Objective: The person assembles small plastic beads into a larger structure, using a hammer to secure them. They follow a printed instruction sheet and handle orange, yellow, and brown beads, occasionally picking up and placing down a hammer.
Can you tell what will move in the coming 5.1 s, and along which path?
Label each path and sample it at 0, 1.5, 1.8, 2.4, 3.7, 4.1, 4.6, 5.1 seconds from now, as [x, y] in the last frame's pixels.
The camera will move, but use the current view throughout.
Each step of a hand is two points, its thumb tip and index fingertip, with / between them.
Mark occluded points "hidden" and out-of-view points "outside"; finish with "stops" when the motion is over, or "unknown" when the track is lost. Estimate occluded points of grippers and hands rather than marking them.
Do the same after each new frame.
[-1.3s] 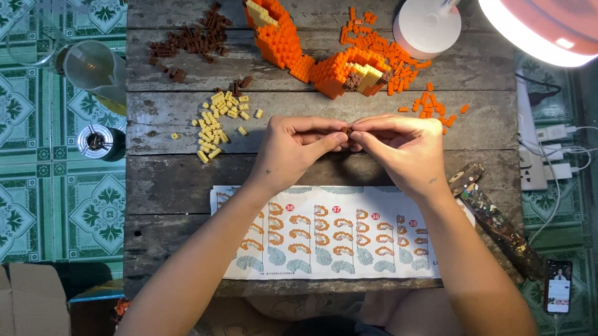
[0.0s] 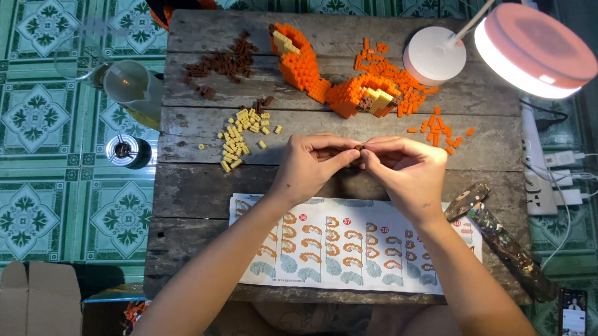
small brown and yellow brick assembly: [360, 149] [342, 163] [344, 162] [346, 160] [357, 152] [356, 150] [354, 150] hidden
small brown brick: hidden hidden [362, 136] [382, 129] [363, 149] hidden hidden hidden
left hand: [355, 154]/[357, 142] [297, 107]/[304, 98] [354, 140]/[364, 132] [344, 171]/[346, 155] [352, 158]/[357, 145] [351, 156]/[356, 145] [351, 158]/[356, 148] [243, 102]/[249, 106]
right hand: [362, 152]/[364, 148] [350, 158]/[339, 145] [366, 142]/[364, 126] [384, 136]/[388, 124] [368, 152]/[370, 142] [364, 152]/[367, 143] [360, 149]/[362, 140] [355, 157]/[348, 152]

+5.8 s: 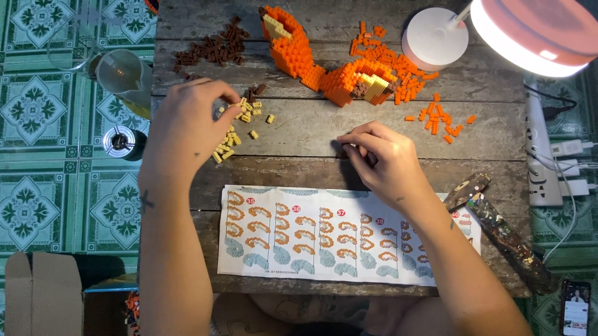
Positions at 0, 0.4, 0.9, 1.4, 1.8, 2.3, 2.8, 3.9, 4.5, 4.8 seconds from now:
small yellow brick piece: hidden hidden hidden hidden hidden [305, 158] [369, 126] [358, 127] [356, 130] [364, 126]
left hand: [231, 111]/[236, 105] [216, 133]/[224, 129] [206, 145]/[214, 143] [215, 157]/[226, 164] [227, 159]/[223, 157] [305, 171]/[311, 161] [362, 135]/[365, 125] [357, 132]/[352, 119] [355, 133]/[353, 122] [352, 127]/[357, 118]
right hand: [353, 145]/[342, 142] [350, 143]/[341, 141] [350, 144]/[340, 141] [349, 145]/[339, 141] [348, 146]/[338, 141] [334, 168]/[334, 148] [372, 131]/[371, 114] [364, 131]/[363, 122] [360, 136]/[362, 124] [367, 131]/[369, 119]

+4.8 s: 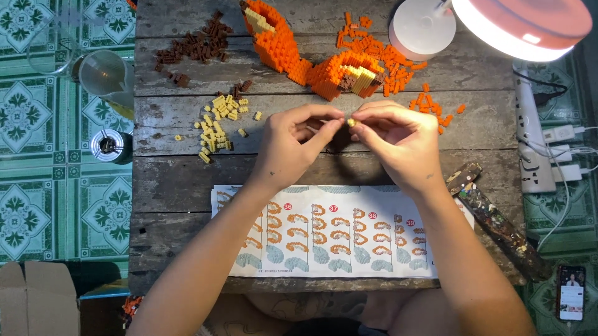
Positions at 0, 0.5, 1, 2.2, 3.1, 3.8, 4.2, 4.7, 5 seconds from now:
small brown and yellow brick assembly: hidden [332, 141] [332, 139] [336, 123] [337, 124] [339, 124] [335, 128] [332, 129] [330, 130]
small yellow brick piece: [350, 122] [359, 114] [363, 108] [349, 118] [344, 122] hidden hidden hidden hidden
left hand: [338, 124]/[342, 114] [332, 147]/[334, 134] [333, 146]/[344, 129] [332, 128]/[335, 115] [334, 130]/[336, 115] [337, 130]/[339, 117] [333, 128]/[337, 121] [328, 130]/[331, 126] [327, 129]/[334, 121]
right hand: [354, 127]/[355, 115] [359, 122]/[364, 108] [365, 116]/[364, 104] [350, 125]/[356, 112] [347, 127]/[349, 116] [345, 133]/[346, 122] [356, 122]/[350, 114] [389, 134]/[389, 127] [400, 158]/[393, 147]

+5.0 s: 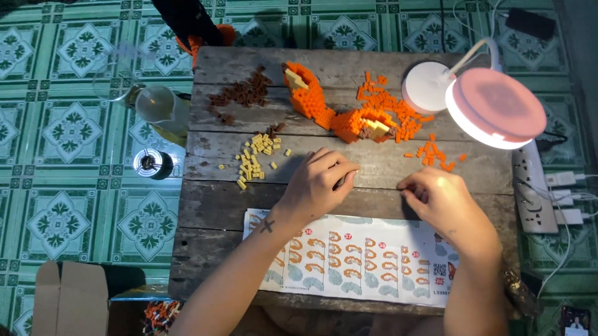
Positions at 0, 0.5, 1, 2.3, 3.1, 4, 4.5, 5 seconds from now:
left hand: [352, 174]/[357, 168] [260, 119]/[268, 113] [267, 99]/[261, 96] [257, 109]/[264, 90] [387, 164]/[393, 157] [373, 168]/[373, 157] [373, 170]/[374, 160] [373, 172]/[373, 162]
right hand: [409, 199]/[404, 189] [411, 189]/[410, 184] [413, 185]/[411, 183] [412, 184]/[409, 176] [396, 162]/[390, 156] [391, 175]/[392, 166] [387, 175]/[387, 166] [384, 178]/[385, 168]

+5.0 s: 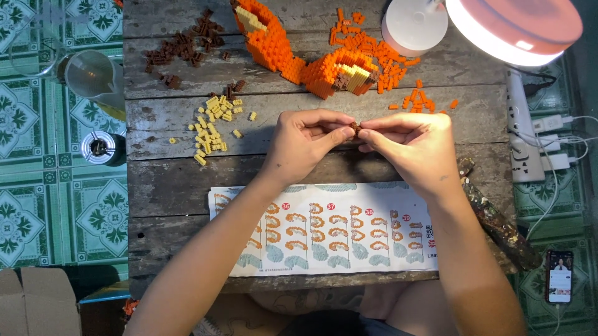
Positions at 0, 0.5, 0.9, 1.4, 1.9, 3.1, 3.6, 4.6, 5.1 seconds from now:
small brown and yellow brick assembly: hidden hidden hidden hidden [332, 134] [347, 124] [346, 124] [347, 123] [343, 139]
left hand: [352, 130]/[351, 118] [350, 130]/[351, 118] [350, 130]/[352, 118] [347, 124]/[350, 107] [336, 137]/[337, 129] [351, 130]/[353, 114] [350, 130]/[352, 115] [353, 129]/[351, 115] [351, 142]/[355, 138]
right hand: [366, 137]/[365, 125] [363, 136]/[364, 125] [363, 135]/[364, 124] [367, 130]/[364, 105] [371, 131]/[365, 112] [364, 129]/[363, 113] [364, 127]/[364, 113] [360, 126]/[361, 110] [448, 100]/[442, 85]

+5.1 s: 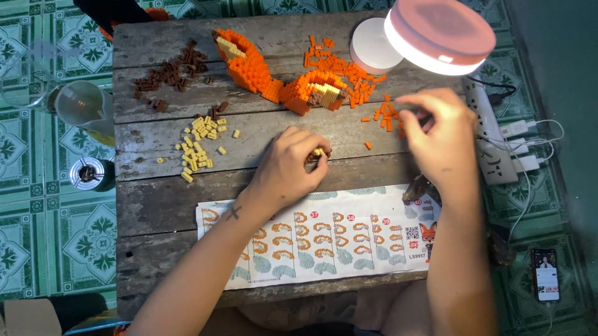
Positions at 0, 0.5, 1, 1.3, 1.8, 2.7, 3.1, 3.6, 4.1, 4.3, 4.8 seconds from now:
small brown and yellow brick assembly: [317, 154] [322, 153] [317, 156] [317, 156] [317, 156] [323, 165] [321, 168] [322, 170] [322, 170] [322, 170] [324, 164]
pile of loose orange bricks: [344, 71] [344, 71] [326, 71] [346, 105] [367, 116] [371, 110] stops
left hand: [325, 157]/[328, 153] [320, 153]/[323, 148] [304, 137]/[304, 93] [299, 137]/[304, 95] [299, 135]/[302, 106] [323, 170]/[323, 157] [321, 172]/[324, 164] stops
right hand: [405, 115]/[399, 102] [333, 106]/[331, 74] [326, 56]/[299, 31] [324, 80]/[308, 72] [363, 97]/[354, 94] [345, 163]/[341, 152] [344, 165]/[339, 159] [345, 168]/[340, 162] [345, 169]/[343, 165] [345, 168]/[342, 164] [342, 172]/[343, 169]

